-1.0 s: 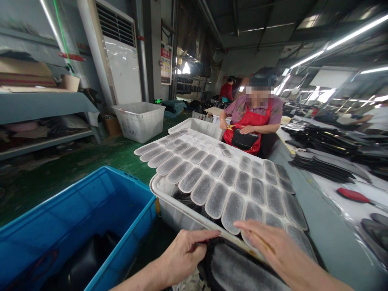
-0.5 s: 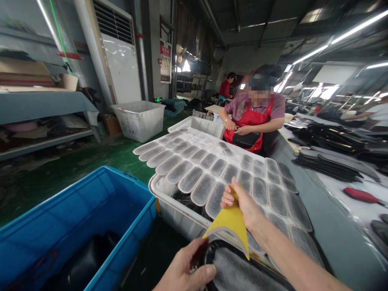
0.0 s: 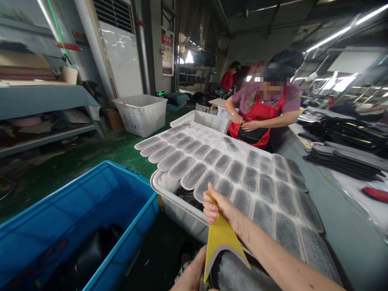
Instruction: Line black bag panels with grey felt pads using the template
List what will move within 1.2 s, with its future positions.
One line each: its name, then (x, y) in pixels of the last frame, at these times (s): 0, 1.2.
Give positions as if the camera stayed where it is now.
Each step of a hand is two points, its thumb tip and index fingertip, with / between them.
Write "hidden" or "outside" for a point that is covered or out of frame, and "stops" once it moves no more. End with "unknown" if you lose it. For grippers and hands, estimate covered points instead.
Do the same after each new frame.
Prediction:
yellow plastic scraper: (221, 236) (247, 246)
black leather bag: (242, 276) outside
left hand: outside/(226, 241) (233, 248)/(237, 257)
right hand: (208, 181)/(210, 200) (230, 256)/(235, 256)

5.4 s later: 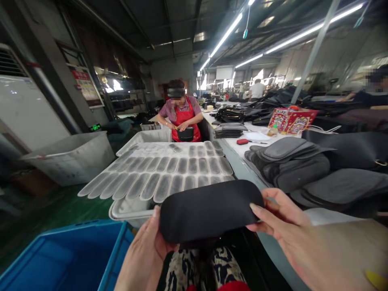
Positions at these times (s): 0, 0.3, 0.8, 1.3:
black oval lining pad: (211, 210) (183, 209) (189, 219) (187, 220)
left hand: (160, 207)/(173, 210) (150, 207)/(151, 212) (163, 213)/(156, 225) (163, 213)/(156, 226)
right hand: (250, 206)/(255, 201) (216, 197)/(227, 208) (214, 207)/(223, 217) (212, 207)/(220, 216)

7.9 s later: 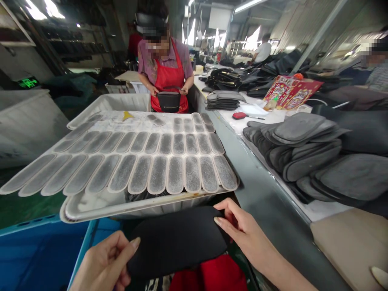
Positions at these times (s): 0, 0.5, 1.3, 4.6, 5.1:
black oval lining pad: (177, 241) (174, 253) (176, 241) hidden hidden
right hand: (219, 216)/(217, 215) (202, 250)/(188, 214) (206, 259)/(196, 211) unknown

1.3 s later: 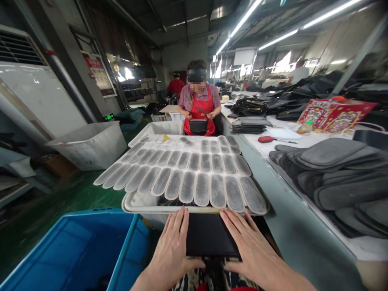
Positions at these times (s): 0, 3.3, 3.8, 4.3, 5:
black leather bag: (206, 249) hidden hidden (176, 233) (195, 234)
black oval lining pad: (205, 233) hidden hidden (173, 227) (186, 228)

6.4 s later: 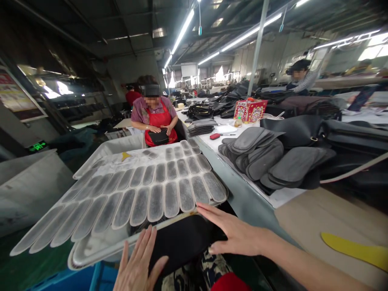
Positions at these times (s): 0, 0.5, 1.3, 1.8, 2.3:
black leather bag: (179, 251) (179, 251) (175, 253) (171, 255) (169, 249)
black oval lining pad: (179, 241) (178, 242) (169, 237) (152, 241) (158, 232)
left hand: (156, 259)/(154, 231) (171, 269)/(159, 230) (160, 279)/(152, 220) outside/(142, 222) (144, 281)/(149, 214)
right hand: (211, 252)/(197, 208) (202, 266)/(188, 215) (188, 256)/(172, 221) (161, 259)/(152, 225) (166, 250)/(156, 219)

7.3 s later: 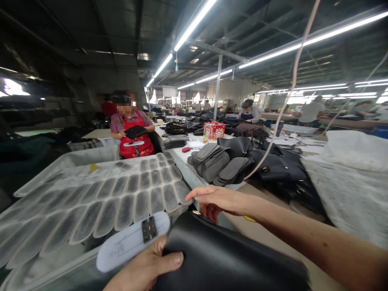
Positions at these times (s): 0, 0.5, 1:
black leather bag: (227, 259) (142, 259) (133, 288)
left hand: (182, 258)/(188, 252) (112, 259)/(130, 253) outside/(102, 290)
right hand: (199, 205)/(191, 205) (183, 266)/(167, 260) (164, 288)/outside

